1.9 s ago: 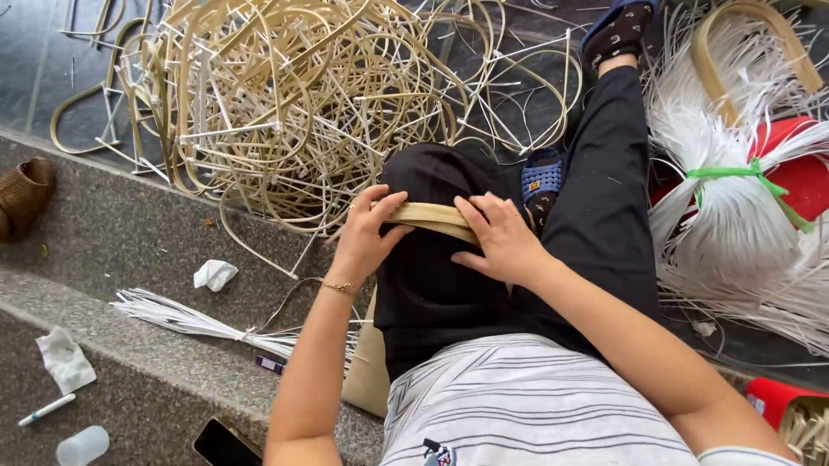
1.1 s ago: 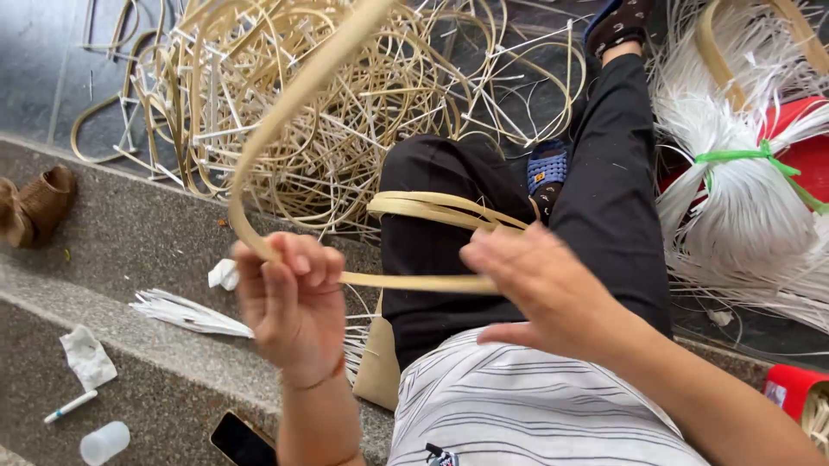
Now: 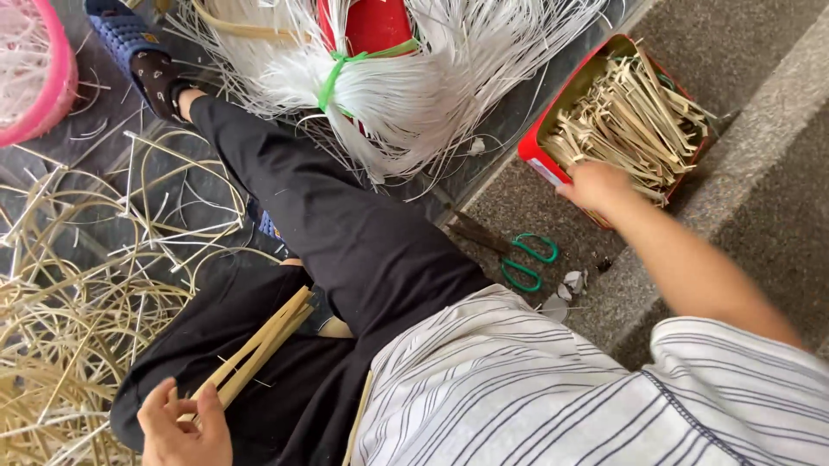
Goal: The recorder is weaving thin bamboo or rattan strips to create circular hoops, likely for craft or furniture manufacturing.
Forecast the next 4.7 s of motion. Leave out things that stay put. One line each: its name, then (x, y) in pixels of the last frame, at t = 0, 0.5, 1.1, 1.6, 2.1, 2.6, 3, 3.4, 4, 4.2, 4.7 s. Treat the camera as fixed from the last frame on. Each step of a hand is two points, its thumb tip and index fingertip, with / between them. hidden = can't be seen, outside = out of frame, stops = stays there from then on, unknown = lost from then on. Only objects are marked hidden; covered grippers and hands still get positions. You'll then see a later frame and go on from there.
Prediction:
short bamboo stick with bent ends: hidden hidden hidden hidden hidden (556, 166) (560, 188) (557, 208) stops
short bamboo stick with bent ends: hidden hidden hidden hidden hidden (532, 185) (485, 188) hidden hidden hidden (450, 93)
left hand: (205, 386)/(166, 388) (181, 387)/(145, 379) (188, 416)/(163, 410) (189, 424)/(161, 420) (199, 425)/(172, 420) (216, 353)/(191, 340) (202, 381)/(166, 373) (200, 404)/(163, 396) (203, 399)/(167, 393) (200, 398)/(163, 392) (189, 376)/(146, 369)
right hand: (562, 184)/(575, 184) (538, 189)/(540, 188) (458, 149)/(457, 153) (476, 139)/(478, 142) (504, 102)/(507, 101) (540, 209)/(545, 203) (507, 206)/(514, 205) (355, 161)/(350, 165) (398, 171)/(402, 162) (385, 168)/(387, 158) (436, 113)/(442, 121)

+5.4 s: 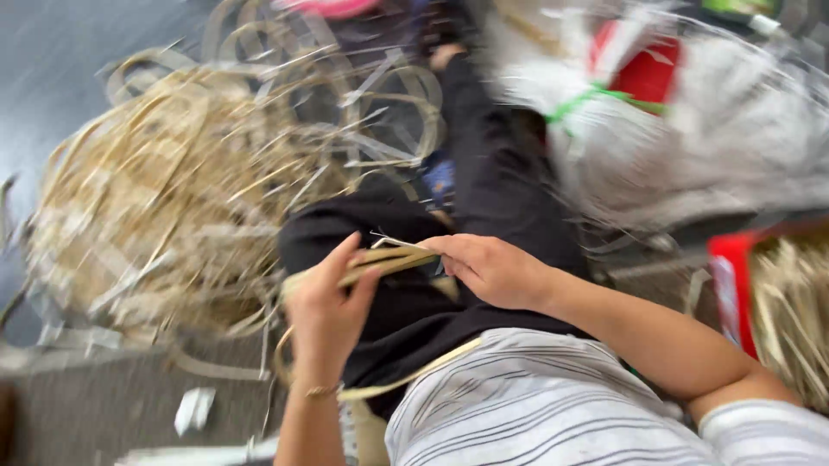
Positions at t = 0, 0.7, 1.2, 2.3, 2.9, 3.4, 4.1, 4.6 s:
long curved bamboo strip: (281, 362) (281, 362) (292, 391) (262, 401) (283, 359) (287, 353) (282, 340) (279, 341)
short bamboo stick with bent ends: (404, 243) (347, 298) (371, 229) (417, 292) (432, 302) (423, 294) (427, 282) (425, 280)
left hand: (369, 268)/(347, 240) (330, 301)/(305, 282) (388, 327)/(360, 303) (181, 311)/(191, 294) (374, 268)/(379, 255) (401, 268)/(403, 256) (394, 248)/(391, 243) (388, 245)/(386, 241)
right hand: (456, 262)/(427, 243) (385, 304)/(363, 290) (376, 209)/(363, 212) (414, 290)/(408, 296) (422, 300)/(423, 304) (420, 299)/(420, 304) (570, 173)/(573, 172) (557, 190)/(571, 190)

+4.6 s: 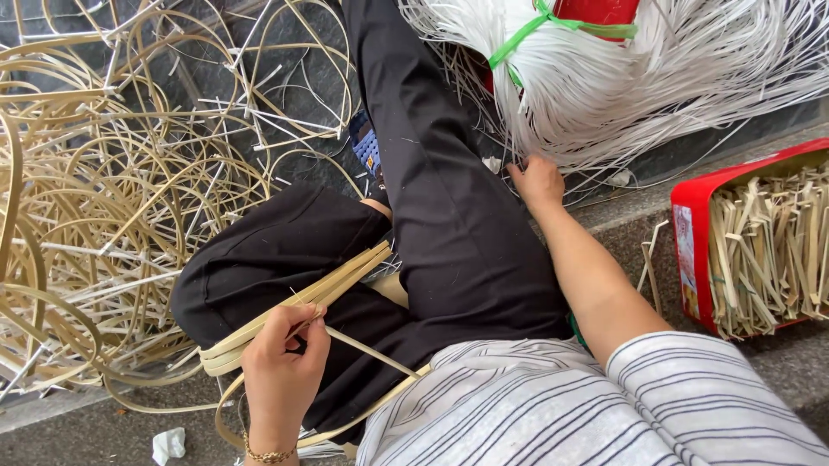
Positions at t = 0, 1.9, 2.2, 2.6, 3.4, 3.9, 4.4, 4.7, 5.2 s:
long curved bamboo strip: (220, 417) outside outside outside outside outside outside outside outside
short bamboo stick with bent ends: (369, 351) (362, 396) (376, 394) (363, 409) (361, 415) (356, 427) (359, 418) (358, 420) (362, 431)
white plastic binding strip: (522, 158) (478, 243) (465, 204) (389, 311) (328, 285) (277, 278) (316, 327) (293, 336) (255, 320)
left hand: (317, 316)/(313, 312) (314, 352)/(304, 347) (316, 343)/(306, 341) (322, 370)/(314, 351) (332, 377)/(332, 356) (331, 390)/(323, 365) (333, 378)/(335, 365) (347, 378)/(336, 374) (347, 382)/(326, 386)

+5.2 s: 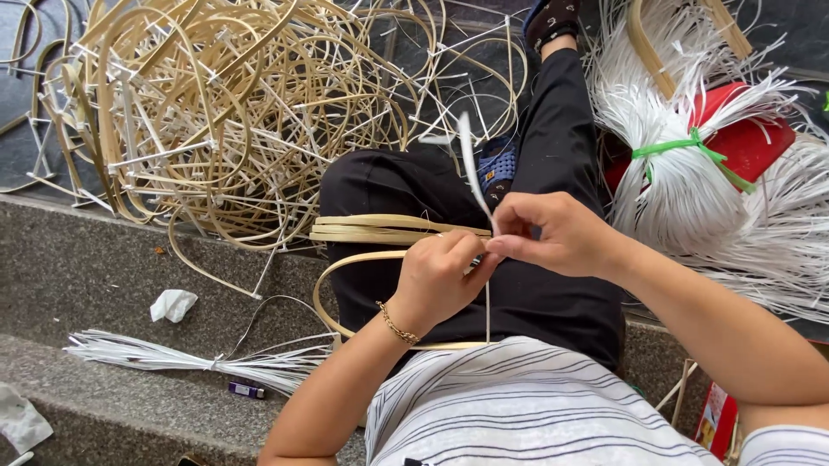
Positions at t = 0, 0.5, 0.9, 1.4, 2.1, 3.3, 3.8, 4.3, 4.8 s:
long curved bamboo strip: (317, 295) (313, 303) (312, 298) (311, 312) (313, 305) (310, 315) (310, 317) (338, 344) (344, 346)
short bamboo stick with bent ends: (488, 298) (482, 296) (482, 289) (483, 305) (485, 307) (482, 295) (481, 306) (477, 310) (467, 292)
white plastic binding strip: (471, 168) (451, 195) (513, 220) (480, 203) (479, 239) (505, 227) (486, 206) (454, 267) (586, 216)
left hand: (499, 253)/(481, 249) (480, 255)/(480, 241) (474, 251)/(476, 244) (479, 279)/(479, 266) (495, 281)/(475, 278) (468, 259)/(473, 252) (467, 276)/(468, 263) (454, 253)/(455, 248) (449, 250)/(441, 248)
right hand: (493, 241)/(496, 233) (471, 243)/(480, 250) (494, 283)/(495, 280) (474, 255)/(485, 271) (470, 215)/(483, 218) (481, 298)/(491, 295) (464, 261)/(477, 273) (463, 274)/(467, 267) (771, 199)/(753, 196)

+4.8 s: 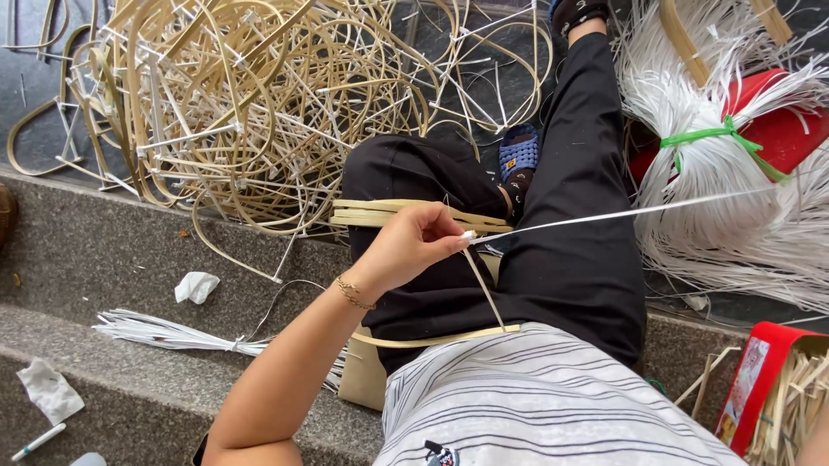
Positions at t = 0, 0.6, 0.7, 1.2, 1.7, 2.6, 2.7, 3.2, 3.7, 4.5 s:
long curved bamboo strip: (360, 337) (336, 291) (338, 293) (338, 284) (344, 306) (379, 324) (378, 325) (318, 299) (386, 325) (371, 326)
short bamboo stick with bent ends: (484, 287) (505, 299) (503, 297) (493, 286) (496, 298) (557, 224) (565, 219) (452, 214) (511, 272) (527, 240)
white plastic binding strip: (609, 215) (540, 153) (530, 148) (613, 229) (713, 252) (534, 181) (516, 189) (590, 223) (710, 215) (473, 279)
left hand: (468, 245)/(459, 243) (491, 265)/(481, 257) (487, 263)/(484, 254) (474, 254)/(475, 242) (472, 251)/(473, 236) (459, 224)/(467, 210) (466, 224)/(458, 213) (394, 201)/(374, 204) (441, 261)/(428, 252) (456, 245)/(439, 243)
right hand: (808, 204)/(787, 200) (487, 214)/(491, 232) (482, 229)/(489, 234) (499, 300)/(511, 298) (522, 200)/(514, 213) (481, 276)/(476, 264) (478, 275)/(474, 265) (661, 262)/(649, 262) (458, 238)/(461, 251) (490, 300)/(477, 311)

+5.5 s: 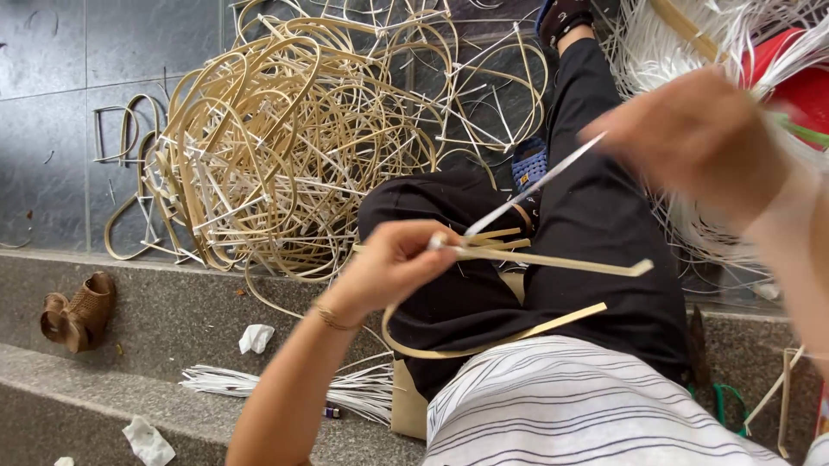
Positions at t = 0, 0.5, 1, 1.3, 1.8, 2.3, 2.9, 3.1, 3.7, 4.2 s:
long curved bamboo strip: (386, 330) (362, 347) (381, 344) (380, 336) (386, 344) (396, 351) (389, 347) (396, 350) (400, 355) (450, 346)
short bamboo stick with bent ends: (551, 261) (527, 295) (532, 280) (519, 225) (548, 300) (562, 268) (574, 289) (550, 293) (562, 299) (573, 329)
white plastic binding strip: (538, 185) (474, 267) (717, 210) (637, 249) (481, 267) (497, 298) (499, 300) (495, 249) (504, 240) (511, 297)
left hand: (445, 257)/(456, 255) (456, 274)/(454, 278) (454, 268)/(446, 273) (443, 246)/(446, 243) (471, 290)/(447, 284) (483, 275)/(468, 274) (487, 281)/(477, 276) (484, 286)/(473, 281) (492, 294)/(478, 285) (502, 316)/(483, 306)
right hand: (589, 163)/(582, 158) (482, 259)/(478, 249) (489, 250)/(487, 269) (488, 303)/(489, 295) (500, 265)/(473, 247) (511, 323)/(510, 322) (509, 316)/(501, 323) (508, 243)/(502, 252) (516, 238)/(511, 239) (510, 287)/(500, 295)

